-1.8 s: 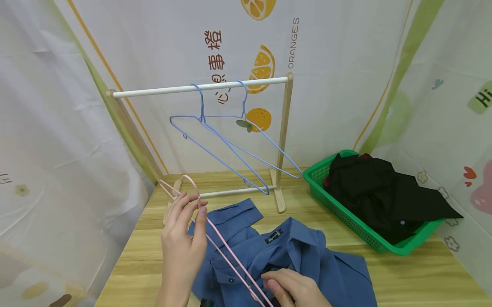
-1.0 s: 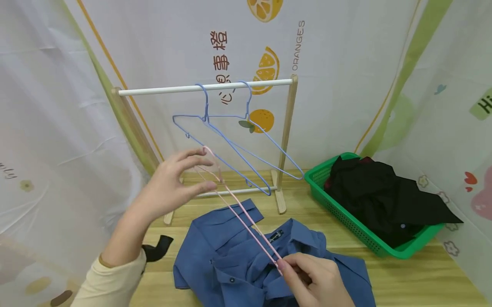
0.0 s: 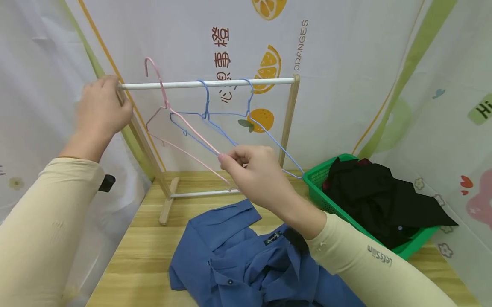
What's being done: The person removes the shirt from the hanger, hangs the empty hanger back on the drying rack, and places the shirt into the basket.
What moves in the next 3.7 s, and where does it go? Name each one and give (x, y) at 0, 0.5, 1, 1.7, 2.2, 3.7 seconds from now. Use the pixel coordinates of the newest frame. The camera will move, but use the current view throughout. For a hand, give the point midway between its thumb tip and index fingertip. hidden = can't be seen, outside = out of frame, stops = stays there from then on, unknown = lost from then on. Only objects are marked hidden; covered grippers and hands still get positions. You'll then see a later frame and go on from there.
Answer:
pink wire hanger: (184, 140) (175, 130) (172, 139) (170, 146) (174, 146) (175, 149)
left hand: (113, 89) (116, 89) (115, 86) (115, 86) (115, 86) (208, 241)
right hand: (216, 166) (192, 148) (188, 156) (185, 174) (191, 166) (296, 243)

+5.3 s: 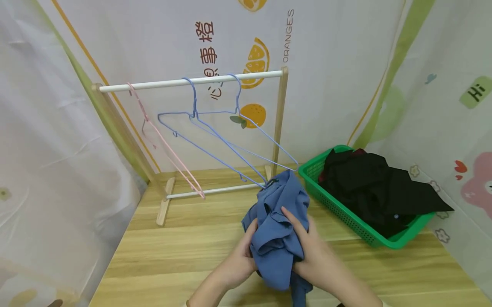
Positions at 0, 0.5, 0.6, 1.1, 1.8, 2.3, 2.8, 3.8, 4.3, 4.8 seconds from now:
blue shirt: (278, 232) (276, 248) (276, 249) (274, 252) (274, 250) (275, 252) (275, 254) (276, 255) (277, 256) (286, 259)
right hand: (278, 237) (275, 250) (270, 253) (269, 264) (278, 264) (275, 258) (277, 264) (280, 259) (283, 266) (294, 271)

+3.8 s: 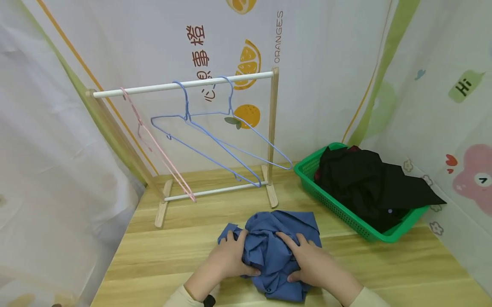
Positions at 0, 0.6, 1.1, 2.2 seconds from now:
blue shirt: (272, 252) (274, 254) (282, 256) hidden
left hand: (250, 251) (254, 259) (264, 263) unknown
right hand: (276, 256) (279, 263) (291, 268) unknown

